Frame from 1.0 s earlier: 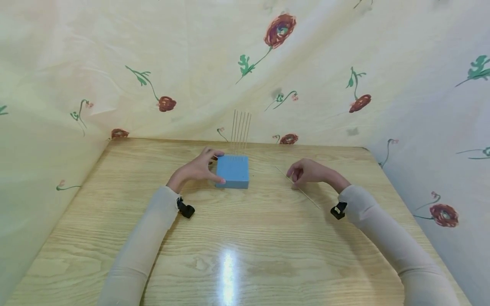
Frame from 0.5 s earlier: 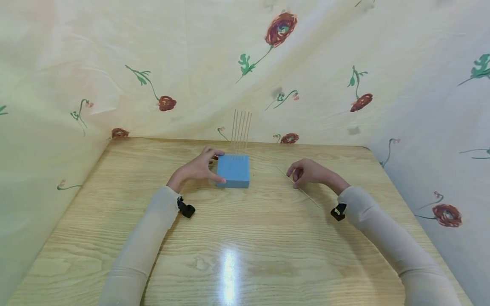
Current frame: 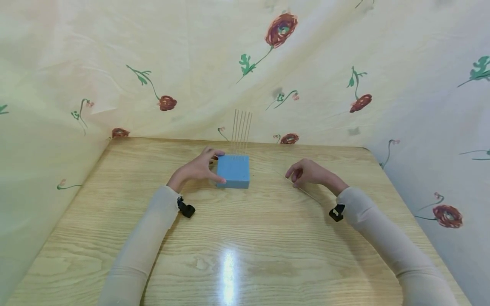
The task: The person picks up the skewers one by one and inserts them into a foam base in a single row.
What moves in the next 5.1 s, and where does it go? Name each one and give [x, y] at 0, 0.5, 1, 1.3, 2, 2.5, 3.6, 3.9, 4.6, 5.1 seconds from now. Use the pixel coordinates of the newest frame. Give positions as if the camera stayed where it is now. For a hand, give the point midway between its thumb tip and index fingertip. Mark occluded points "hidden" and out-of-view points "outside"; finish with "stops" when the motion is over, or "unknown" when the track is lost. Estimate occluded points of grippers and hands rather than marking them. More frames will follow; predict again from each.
thin wooden skewer: [298, 187] [297, 188] [297, 189] [292, 184] [286, 181] [280, 168] [270, 141] [270, 136] [264, 132] [258, 132]
right hand: [298, 182] [297, 184] [297, 183] [296, 184] [295, 181] [290, 169] [278, 148] [276, 143] [269, 138] [264, 136]

